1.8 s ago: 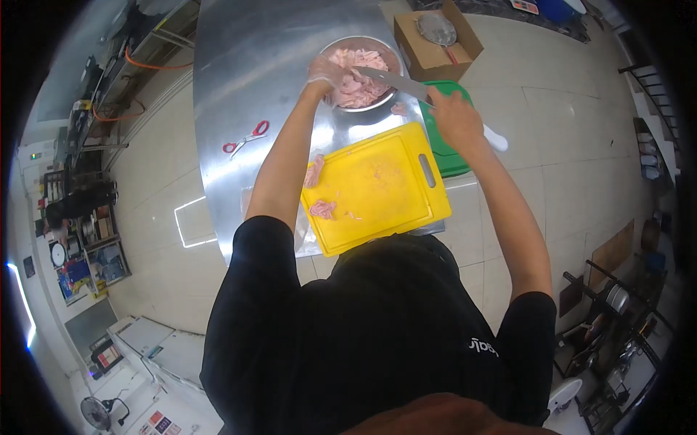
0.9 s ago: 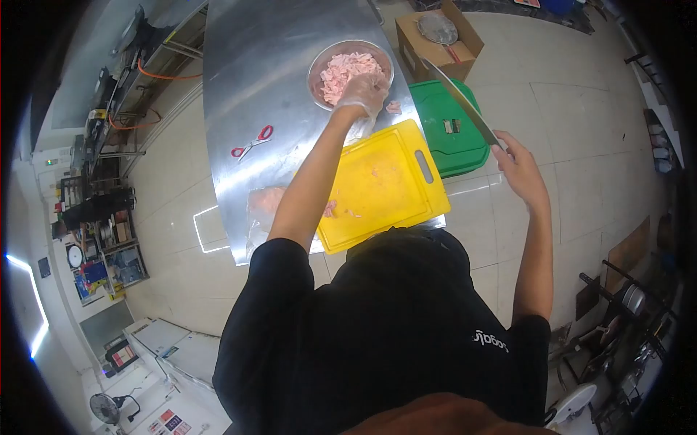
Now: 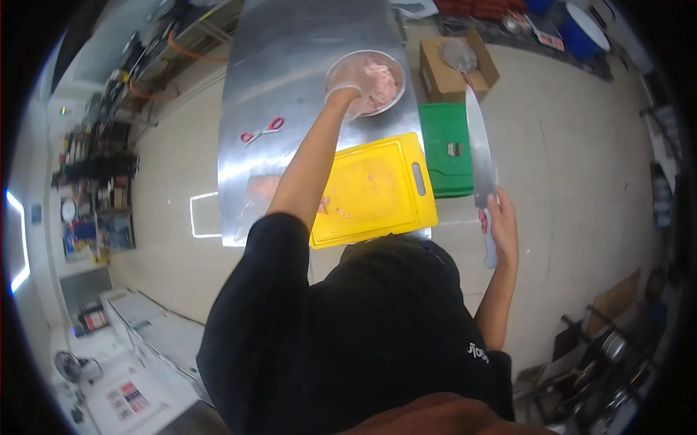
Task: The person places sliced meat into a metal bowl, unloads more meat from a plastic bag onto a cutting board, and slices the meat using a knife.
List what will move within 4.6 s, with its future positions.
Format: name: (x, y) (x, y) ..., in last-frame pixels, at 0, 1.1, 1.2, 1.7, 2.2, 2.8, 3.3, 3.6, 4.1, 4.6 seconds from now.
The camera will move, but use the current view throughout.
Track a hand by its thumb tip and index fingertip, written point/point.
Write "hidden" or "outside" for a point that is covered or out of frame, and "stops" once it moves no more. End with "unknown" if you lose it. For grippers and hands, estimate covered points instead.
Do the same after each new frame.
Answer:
large white-handled kitchen knife: (482, 174) (466, 189) (466, 192) (447, 191) (397, 198) (375, 193) (402, 195) (396, 211) (386, 211) (398, 217)
clump of raw pink meat: (325, 204) (325, 204) (325, 204) (325, 204) (325, 204) (325, 204) (375, 191) (361, 191) (373, 191) (357, 193)
left hand: (373, 72)/(368, 67) (359, 65)/(365, 56) (360, 86)/(367, 78) (343, 74)/(355, 71) (323, 181)/(322, 170) (325, 199)/(331, 197) (370, 181)/(365, 181) (353, 186)/(349, 186) (377, 192)/(378, 191) (360, 188)/(366, 185)
right hand: (487, 195)/(484, 185) (472, 213)/(472, 202) (470, 218)/(471, 207) (452, 217)/(454, 207) (407, 219)/(408, 212) (391, 215)/(394, 207) (414, 220)/(416, 215) (410, 235)/(416, 237) (394, 237)/(399, 238) (407, 245)/(413, 245)

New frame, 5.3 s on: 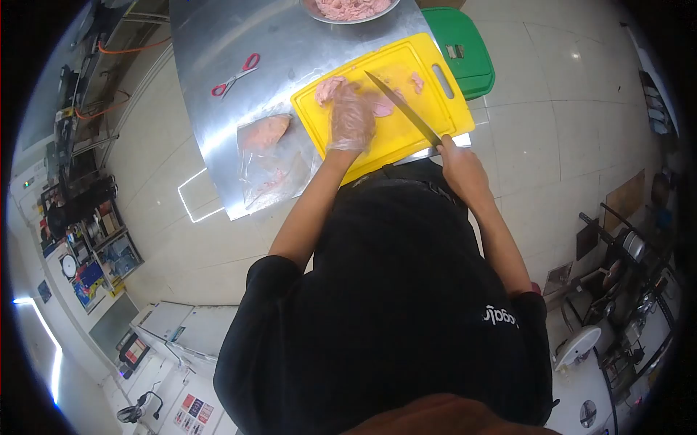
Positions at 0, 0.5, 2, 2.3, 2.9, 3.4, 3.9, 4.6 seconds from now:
large white-handled kitchen knife: (417, 120) (406, 122) (393, 96) (419, 112) (415, 124) (411, 131) (407, 133) (379, 108)
clump of raw pink meat: (381, 105) (382, 106) (388, 103) (370, 115) (380, 111) (375, 115) (376, 114) (371, 118)
left hand: (365, 104)/(367, 94) (371, 101)/(367, 98) (391, 104)/(387, 102) (371, 109)/(369, 103) (368, 112)/(364, 112) stops
right hand: (442, 146)/(448, 146) (428, 150)/(435, 149) (406, 117)/(412, 116) (434, 135)/(439, 135) (438, 152)/(444, 153) (436, 154)/(442, 154) (433, 158)/(440, 157) (401, 128)/(408, 126)

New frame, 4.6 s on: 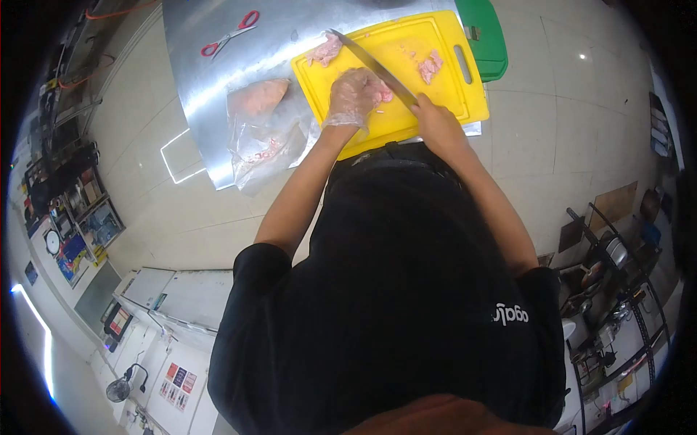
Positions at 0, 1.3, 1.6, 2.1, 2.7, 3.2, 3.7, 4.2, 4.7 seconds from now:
large white-handled kitchen knife: (392, 83) (394, 101) (453, 76) (449, 103) (416, 78) (468, 82) (442, 85) (434, 83) (416, 99)
clump of raw pink meat: (382, 92) (384, 108) (391, 102) (400, 92) (402, 63) (426, 61) stops
strip of raw pink meat: (325, 50) (325, 50) (325, 50) (325, 50) (325, 50) (325, 50) (325, 39) (360, 55) (365, 88)
left hand: (380, 87)/(379, 88) (387, 112)/(382, 108) (397, 106)/(394, 100) (390, 113)/(388, 109) (401, 72)/(398, 65) (427, 67)/(432, 50) (332, 38)/(325, 33) (364, 52)/(358, 44) (356, 85)/(349, 85)
right hand: (414, 108)/(421, 107) (422, 125)/(429, 124) (469, 109)/(474, 111) (468, 134)/(472, 134) (432, 107)/(437, 105) (478, 112)/(477, 113) (458, 117)/(461, 118) (452, 118)/(457, 121) (436, 131)/(443, 132)

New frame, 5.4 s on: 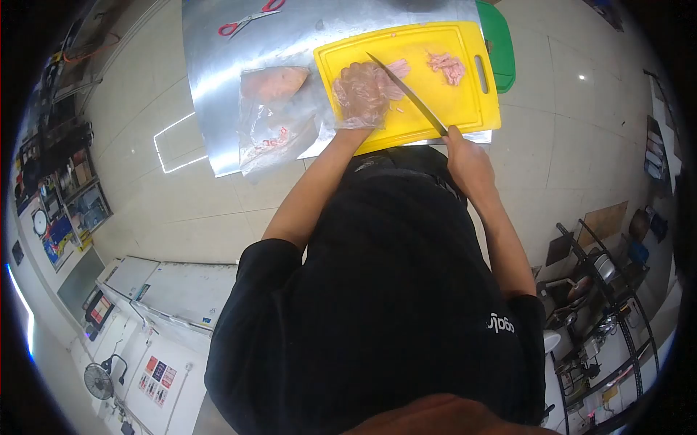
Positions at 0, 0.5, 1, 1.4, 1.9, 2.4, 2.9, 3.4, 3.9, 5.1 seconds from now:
large white-handled kitchen knife: (423, 108) (428, 105) (441, 111) (465, 97) (440, 114) (416, 120) (406, 110) (433, 107) (445, 92) (412, 80)
clear plastic bag with red print: (274, 116) (274, 116) (274, 116) (274, 116) (274, 116) (274, 116) (274, 116) (274, 116) (274, 116) (235, 110)
strip of raw pink meat: (393, 78) (398, 82) (398, 95) (419, 80) (379, 88) (382, 90) (380, 91) (359, 75) (369, 74) (348, 98)
left hand: (383, 76)/(376, 73) (393, 76)/(384, 72) (398, 96)/(385, 92) (419, 71)/(412, 73) (363, 83)/(349, 82) (380, 89)/(375, 88) (387, 87)/(376, 83) (359, 75)/(353, 72) (385, 70)/(382, 69) (232, 108)/(225, 94)
right hand: (447, 139)/(453, 138) (452, 133)/(455, 129) (469, 143)/(474, 142) (483, 131)/(487, 131) (463, 143)/(468, 145) (438, 153)/(444, 151) (425, 140)/(430, 140) (447, 137)/(454, 138) (453, 126)/(458, 129) (438, 107)/(442, 107)

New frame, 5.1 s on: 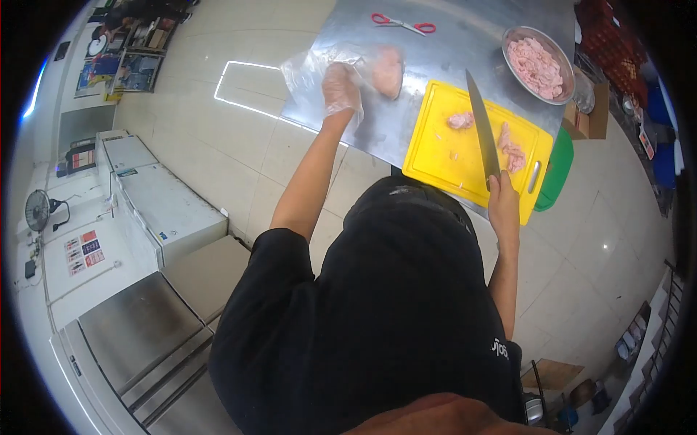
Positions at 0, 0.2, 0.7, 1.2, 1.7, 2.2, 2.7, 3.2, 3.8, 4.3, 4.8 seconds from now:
large white-handled kitchen knife: (487, 147) (482, 149) (459, 159) (498, 156) (578, 138) (594, 111) (619, 123) (659, 140) (592, 103) (536, 87) (577, 229)
clear plastic bag with red print: (343, 78) (364, 66) (384, 98) (425, 90) (500, 137) (514, 146) (547, 144) (572, 129) (386, 21) (402, 72) (402, 72)
strip of raw pink meat: (461, 121) (461, 121) (461, 121) (461, 121) (461, 121) (461, 121) (461, 121) (464, 106) (435, 102) (444, 102) (438, 100)
large lump of raw pink meat: (387, 72) (386, 71) (401, 107) (446, 90) (518, 151) (482, 146) (457, 140) (460, 147) stops
left hand: (345, 75)/(347, 61) (360, 58)/(366, 47) (400, 108)/(413, 84) (436, 117)/(430, 55) (503, 169)/(515, 122) (446, 136)/(479, 126) (459, 135)/(467, 133) (461, 114)/(471, 101) (440, 110)/(441, 86) (433, 96)/(434, 83) (509, 181)/(515, 183)
right hand: (493, 177)/(495, 180) (487, 181)/(489, 183) (467, 185)/(470, 189) (486, 176)/(486, 168) (544, 150)/(562, 135) (565, 128)/(590, 98) (593, 142)/(615, 113) (631, 141)/(653, 128) outside (519, 93)/(542, 72) (560, 229)/(567, 226)

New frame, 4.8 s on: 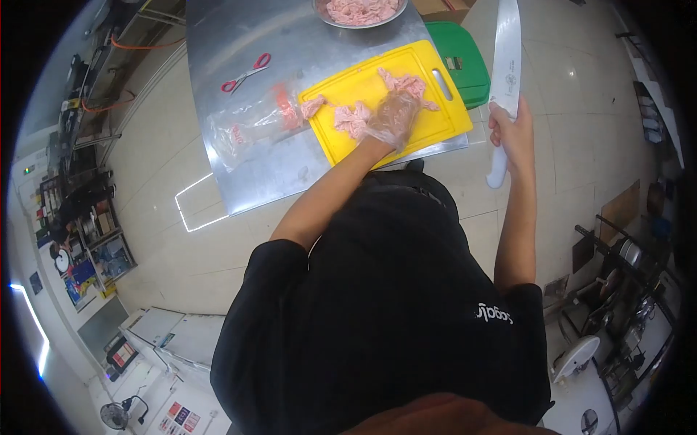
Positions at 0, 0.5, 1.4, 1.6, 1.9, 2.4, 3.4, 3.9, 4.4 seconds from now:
large white-handled kitchen knife: (504, 89) (427, 136) (404, 122) (395, 106) (431, 125) (430, 126) (438, 111) (424, 115) (386, 80)
large lump of raw pink meat: (359, 120) (369, 121) (356, 117) (353, 117) (376, 113) (378, 113) (386, 109) (374, 114) (359, 116)
left hand: (419, 110)/(426, 106) (383, 121)/(370, 112) (393, 114)/(391, 111) (389, 115)/(387, 110) (387, 102)/(384, 93) (369, 110)/(364, 99) (409, 113)/(402, 104) (379, 96)/(369, 88) (387, 100)/(383, 98)
right hand: (490, 105)/(495, 96) (450, 161)/(454, 163) (420, 145)/(421, 145) (407, 124)/(412, 126) (446, 152)/(452, 155) (447, 152)/(451, 157) (451, 137)/(456, 141) (439, 145)/(444, 146) (402, 106)/(405, 104)

